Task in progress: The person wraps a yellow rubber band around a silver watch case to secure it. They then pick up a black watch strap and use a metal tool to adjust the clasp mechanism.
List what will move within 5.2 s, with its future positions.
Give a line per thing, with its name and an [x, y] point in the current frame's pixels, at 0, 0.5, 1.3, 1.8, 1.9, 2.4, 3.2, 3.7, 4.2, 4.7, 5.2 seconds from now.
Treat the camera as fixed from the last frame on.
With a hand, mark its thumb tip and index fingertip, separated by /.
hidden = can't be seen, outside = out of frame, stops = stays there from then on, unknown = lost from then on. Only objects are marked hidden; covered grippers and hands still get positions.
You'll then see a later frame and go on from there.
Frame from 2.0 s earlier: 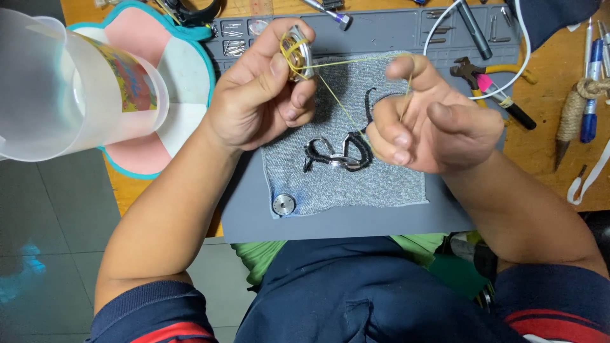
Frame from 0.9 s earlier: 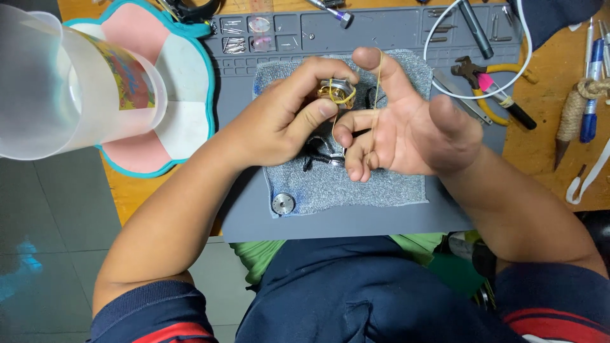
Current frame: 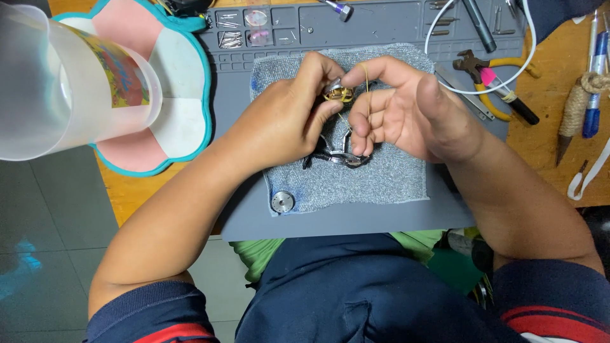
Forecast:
silver watch case: [337, 91] [329, 90] [321, 147] [328, 118] [330, 118] [332, 81] [346, 89] [333, 88] [327, 93] [331, 102] [338, 89]
yellow rubber band: [349, 96] [339, 96] [322, 147] [330, 116] [332, 117] [329, 84] [343, 88] [328, 89] [333, 101] [346, 113] [340, 91]
left hand: [335, 103]/[333, 84] [330, 107]/[330, 85] [311, 152]/[318, 136] [323, 127]/[327, 105] [326, 129]/[331, 101] [317, 89]/[339, 56] [328, 93]/[353, 59] [342, 108]/[342, 71] [332, 109]/[346, 87] [330, 120]/[351, 90] [344, 110]/[345, 65]
right hand: [431, 83]/[346, 85] [371, 112]/[347, 105] [348, 189]/[367, 130] [355, 227]/[331, 148] [353, 228]/[319, 150] [327, 197]/[313, 109] [339, 132]/[352, 104] [338, 115]/[349, 99] [344, 162]/[335, 166] [365, 169]/[370, 160] [443, 117]/[426, 19]

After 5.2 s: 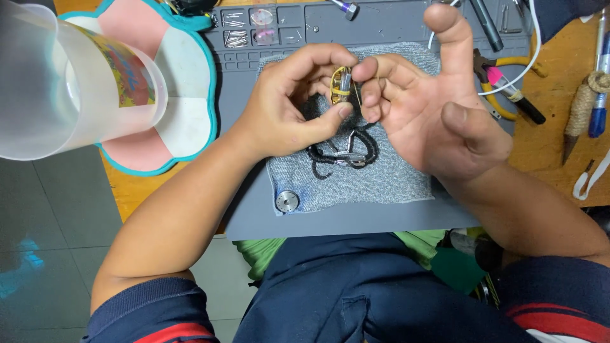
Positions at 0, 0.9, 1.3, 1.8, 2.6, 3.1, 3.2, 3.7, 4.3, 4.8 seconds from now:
silver watch case: [341, 86] [355, 81] [350, 77] [351, 70] [352, 76] [340, 72] [346, 80] [351, 84] [345, 76] [352, 82]
yellow rubber band: [343, 89] [359, 82] [355, 79] [359, 69] [362, 72] [345, 73] [352, 79] [354, 85] [348, 77] [354, 82]
left hand: [347, 107]/[349, 62] [351, 94]/[361, 60] [342, 86]/[342, 79] [350, 86]/[337, 78] [352, 87]/[341, 79] [348, 82]/[338, 81] [351, 86]/[339, 87] [356, 97]/[336, 87] [348, 86]/[333, 81] [354, 94]/[336, 90]
right hand: [447, 113]/[430, 15] [370, 88]/[414, 13] [396, 97]/outside [433, 85]/outside [426, 107]/outside [373, 129]/[397, 72] [375, 127]/[410, 66] [379, 86]/[433, 22] [382, 78]/[419, 25] [407, 108]/[460, 70]

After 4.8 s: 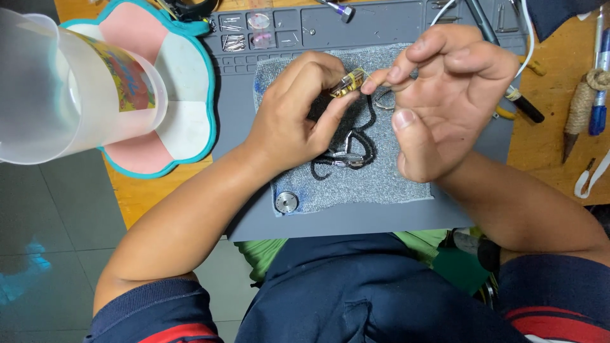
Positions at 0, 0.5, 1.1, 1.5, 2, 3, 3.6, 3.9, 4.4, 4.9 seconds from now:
silver watch case: [348, 83] [353, 87] [349, 96] [355, 94] [352, 86] [353, 77] [349, 85] [348, 85] [350, 87] [350, 92]
yellow rubber band: [350, 83] [356, 86] [352, 94] [357, 93] [354, 87] [356, 81] [350, 88] [349, 89] [352, 91] [353, 95]
left hand: [351, 94]/[332, 91] [356, 98]/[342, 92] [365, 125]/[360, 68] [361, 120]/[364, 77] [364, 111]/[353, 67] [347, 101]/[332, 52] [338, 105]/[325, 86] [339, 103]/[324, 92] [339, 108]/[321, 87] [341, 112]/[322, 97]
right hand: [403, 107]/[453, 69] [379, 135]/[413, 107] [390, 105]/[418, 69] [395, 117]/[421, 79] [388, 124]/[420, 88] [354, 98]/[376, 66] [346, 105]/[364, 70] [345, 104]/[364, 71] [347, 105]/[366, 72] [352, 110]/[368, 77]

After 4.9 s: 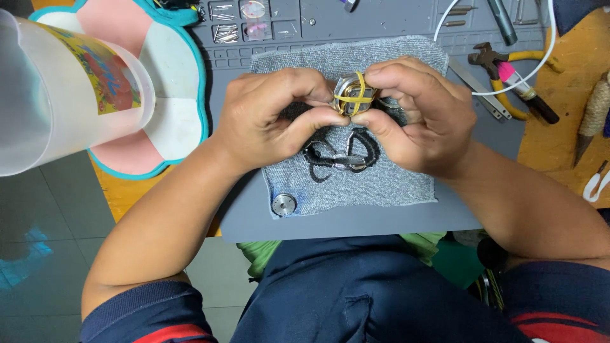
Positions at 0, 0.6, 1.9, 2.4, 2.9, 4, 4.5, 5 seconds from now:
silver watch case: [354, 95] [354, 95] [353, 76] [357, 70] [363, 69] [362, 80] stops
yellow rubber band: [357, 98] [357, 98] [354, 78] [358, 73] [363, 70] [362, 83] stops
left hand: [343, 118]/[323, 101] [344, 117]/[325, 106] [341, 103]/[340, 51] [335, 91]/[326, 63] [342, 87]/[344, 84] [343, 98]/[340, 97] [345, 98]/[353, 93] [349, 95]/[354, 97]
right hand: [355, 114]/[374, 79] [355, 113]/[377, 75] [363, 96]/[376, 52] [367, 93]/[381, 60] [359, 94]/[377, 38] [362, 97]/[381, 46] [365, 95]/[382, 74] [360, 94]/[377, 82]

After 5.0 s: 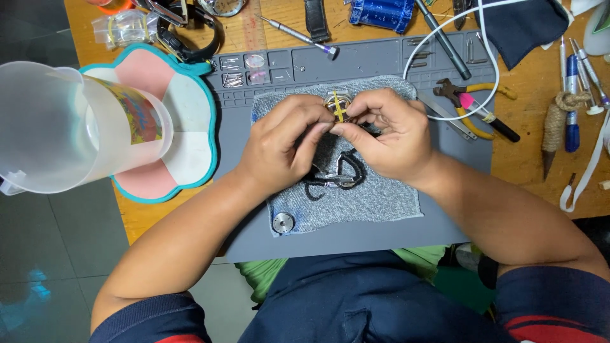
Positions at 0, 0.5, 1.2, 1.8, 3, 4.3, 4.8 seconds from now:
left hand: [328, 120]/[333, 121] [331, 120]/[333, 121] [321, 120]/[324, 105] [324, 115]/[319, 79] [321, 116]/[323, 81] [315, 113]/[319, 80] [318, 118]/[319, 83]
right hand: [340, 120]/[353, 110] [339, 121]/[351, 111] [340, 121]/[349, 84] [341, 118]/[347, 74] [342, 111]/[350, 86] [337, 114]/[345, 77] [334, 121]/[345, 79]

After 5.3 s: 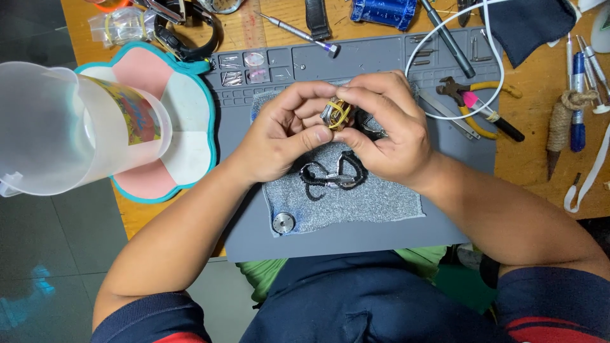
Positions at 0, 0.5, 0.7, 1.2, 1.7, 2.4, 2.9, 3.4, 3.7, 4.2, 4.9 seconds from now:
silver watch case: [337, 113] [336, 110] [339, 112] [338, 113] [334, 111] [284, 77] [237, 120] [243, 118] stops
yellow rubber band: [339, 113] [338, 112] [340, 115] [339, 115] [334, 112] [282, 78] [237, 120] [243, 118] stops
small metal bracelet wristwatch: [373, 128] [373, 128] [373, 128] [373, 128] [373, 128] [373, 128] [373, 128] [373, 128] [391, 132] [360, 135] [365, 120]
left hand: [329, 132]/[335, 88] [321, 114]/[339, 79] [321, 108]/[342, 86] [319, 125]/[328, 90] [320, 126]/[324, 100] [340, 189]/[315, 178] [334, 202]/[312, 157] [327, 167]/[320, 159] [335, 157]/[332, 135] [343, 140]/[361, 124] [340, 129]/[341, 119]
right hand: [333, 131]/[341, 88] [332, 123]/[346, 84] [329, 125]/[343, 83] [330, 128]/[344, 87] [336, 128]/[339, 88] [301, 84]/[296, 63] [246, 123]/[241, 102] unknown

